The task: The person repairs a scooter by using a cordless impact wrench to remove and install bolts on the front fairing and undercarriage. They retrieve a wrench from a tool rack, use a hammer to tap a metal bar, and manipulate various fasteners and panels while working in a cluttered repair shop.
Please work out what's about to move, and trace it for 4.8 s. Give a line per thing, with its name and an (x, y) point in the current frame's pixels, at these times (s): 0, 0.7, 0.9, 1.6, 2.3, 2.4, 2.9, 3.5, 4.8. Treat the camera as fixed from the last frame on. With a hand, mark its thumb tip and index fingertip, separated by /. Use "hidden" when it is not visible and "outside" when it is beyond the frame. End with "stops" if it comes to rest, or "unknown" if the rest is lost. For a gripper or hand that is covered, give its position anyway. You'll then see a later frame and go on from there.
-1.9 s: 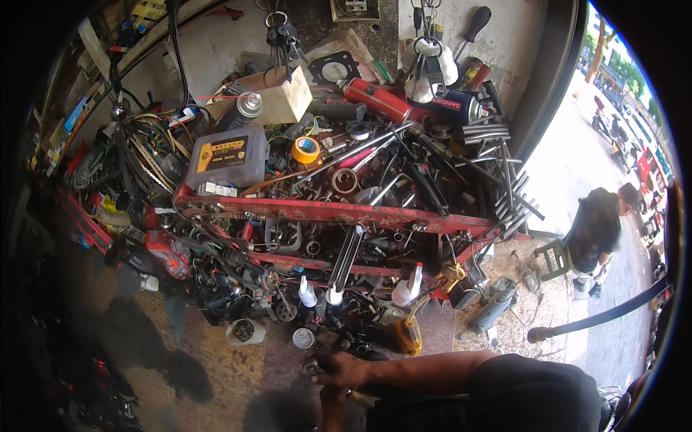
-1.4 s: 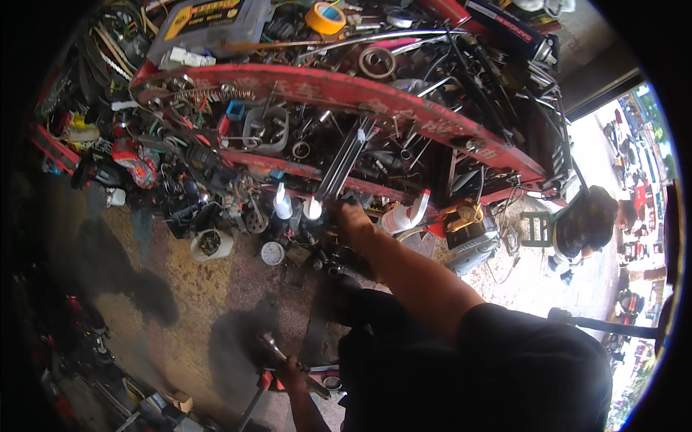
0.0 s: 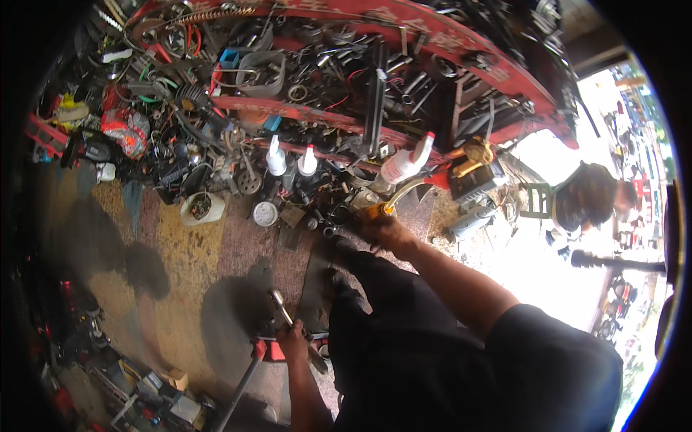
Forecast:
steel ratchet wrench: (294, 328) (303, 294) hidden hidden hidden hidden hidden (600, 310) hidden
left hand: (297, 320)/(298, 327) (310, 302)/(303, 304) (338, 269)/(334, 267) (472, 243)/(464, 243) (550, 265)/(545, 263) (554, 270)/(549, 267) (582, 284)/(580, 281) (599, 310)/(597, 309) (588, 316)/(587, 314)
right hand: (364, 230)/(362, 229) (454, 296)/(453, 299) (461, 300)/(458, 300) (521, 288)/(515, 287) (563, 292)/(558, 292) (561, 296)/(556, 297) (566, 303)/(562, 303) (583, 316)/(579, 315) (563, 366)/(561, 367)

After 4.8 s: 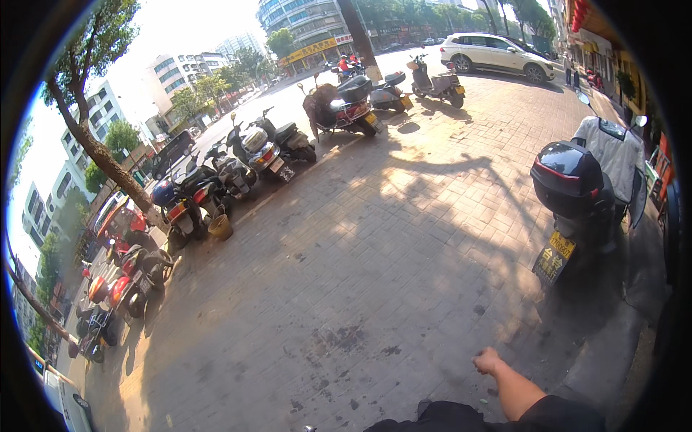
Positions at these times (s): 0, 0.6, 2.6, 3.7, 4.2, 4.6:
steel ratchet wrench: hidden (306, 283) (333, 127) (343, 120) (347, 127) (350, 119)
black scooter top case lid: (355, 89) (355, 89) (355, 89) (343, 78) (337, 82) (337, 82)
left hand: outside (311, 280)/(309, 286) (335, 127)/(336, 128) (345, 120)/(345, 120) (349, 127)/(349, 127) (352, 119)/(353, 119)
right hand: (471, 361)/(475, 362) (433, 203)/(435, 205) (355, 62)/(352, 56) (354, 71)/(353, 71) (363, 84)/(364, 85) (357, 89)/(358, 91)

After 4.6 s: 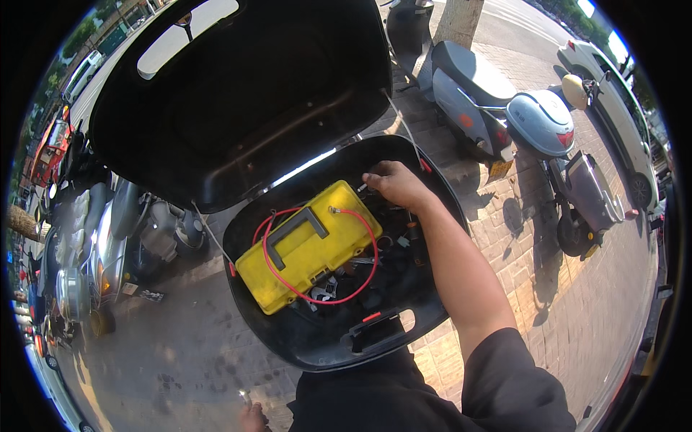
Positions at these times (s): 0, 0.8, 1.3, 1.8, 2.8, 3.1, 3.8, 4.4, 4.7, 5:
steel ratchet wrench: (247, 404) (227, 356) (228, 306) (248, 277) (285, 295) (247, 344) (265, 397) stops
yellow plastic toolbox: (308, 245) (318, 277) (322, 281) (327, 283) (332, 271) (343, 267) (339, 258) (340, 260) (334, 262) (335, 268)
left hand: (255, 404)/(258, 408) (233, 348)/(235, 351) (237, 299)/(240, 299) (258, 286)/(255, 287) (292, 304)/(283, 304) (256, 346)/(255, 347) (270, 396)/(276, 396) (274, 396)/(280, 397) (267, 390)/(272, 391) (270, 392)/(274, 393)
right hand: (365, 178)/(371, 176) (378, 278)/(392, 247) (387, 301)/(401, 262) (384, 295)/(401, 262) (373, 223)/(362, 220) (374, 209)/(368, 214) (371, 199)/(378, 192) (412, 192)/(398, 187) (380, 201)/(373, 200) (381, 201)/(372, 200)

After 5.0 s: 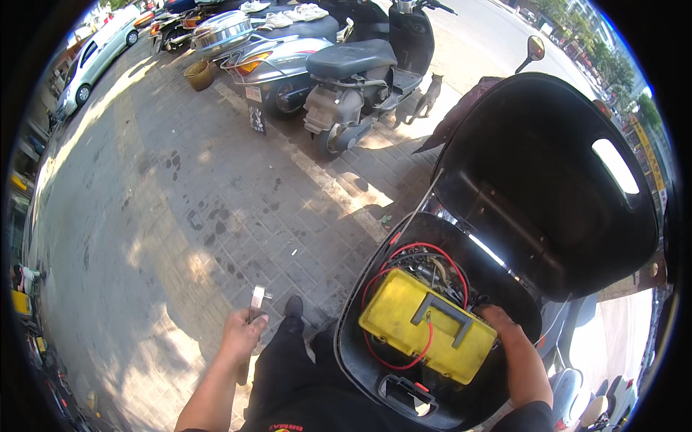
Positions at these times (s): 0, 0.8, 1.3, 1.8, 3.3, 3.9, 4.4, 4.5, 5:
steel ratchet wrench: (253, 314) (249, 304) (361, 279) (350, 209) (134, 331) (102, 344) (76, 337) (68, 331) (86, 346)
yellow plastic toolbox: (428, 326) (425, 345) (425, 345) (425, 345) hidden hidden hidden hidden hidden
L-shaped socket wrench: hidden hidden (568, 281) hidden (133, 327) (97, 342) (78, 338) (69, 334) (39, 303)
left hand: (265, 317)/(265, 320) (263, 309)/(262, 314) (378, 303)/(371, 283) (391, 287)/(387, 252) (128, 320)/(132, 321) (93, 337)/(96, 338) (71, 335)/(75, 333) (62, 329)/(67, 328) (83, 341)/(88, 343)
right hand: (476, 322)/(471, 313) (502, 306)/(508, 303) (604, 282)/(610, 290) (324, 296)/(353, 274) (336, 158)/(352, 158) (155, 206)/(158, 202) (75, 317)/(77, 317) (69, 318)/(70, 316) (43, 299)/(44, 296)

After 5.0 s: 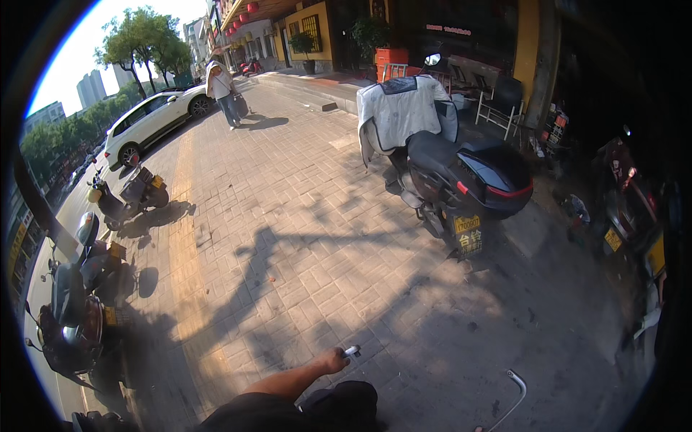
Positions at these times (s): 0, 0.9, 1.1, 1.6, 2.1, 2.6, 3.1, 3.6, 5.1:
steel ratchet wrench: (346, 354) (556, 278) (543, 297) (598, 265) (630, 253) (642, 240) (637, 238) (618, 245) (617, 235)
L-shaped socket wrench: (515, 402) (599, 378) (625, 343) (642, 302) (645, 267) (644, 251) (633, 245) (614, 241) (612, 237)
left hand: (348, 362)/(340, 360) (562, 280)/(557, 282) (546, 300)/(543, 302) (601, 267)/(598, 268) (631, 256)/(630, 256) (643, 242)/(643, 242) (638, 239)/(637, 238) (618, 246)/(616, 243) (617, 237)/(615, 230)
right hand: (478, 424)/(474, 431) (609, 365)/(601, 371) (630, 336)/(623, 342) (647, 298)/(643, 300) (647, 262)/(644, 263) (644, 243)/(642, 245) (632, 240)/(631, 240) (614, 237)/(612, 238) (610, 226)/(611, 226)

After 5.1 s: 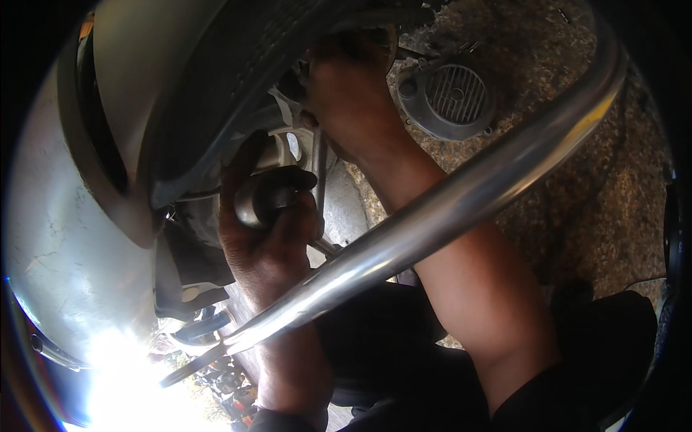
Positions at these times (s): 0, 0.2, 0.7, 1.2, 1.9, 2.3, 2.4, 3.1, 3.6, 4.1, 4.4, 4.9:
steel ratchet wrench: (270, 203) (259, 209) (267, 216) (288, 209) (253, 227) (243, 227) (248, 224) (370, 226) (484, 230) hidden hidden hidden
L-shaped socket wrench: (320, 162) (307, 162) (345, 156) (330, 148) (258, 158) (252, 187) (255, 186) hidden hidden hidden hidden hidden
left hand: (300, 203)/(255, 141) (287, 207)/(248, 159) (290, 209)/(265, 178) (314, 208)/(291, 168) (263, 217)/(227, 183) (261, 212)/(243, 187) (265, 208)/(249, 184) (281, 233)/(245, 205) (512, 238)/(513, 199) unknown
right hand: (315, 44)/(299, 55) (302, 52)/(284, 63) (305, 73)/(307, 68) (314, 65)/(310, 68) (278, 75)/(268, 66) (249, 157)/(257, 132) (253, 152)/(264, 128) (263, 186)/(270, 172) (464, 122)/(463, 128) unknown

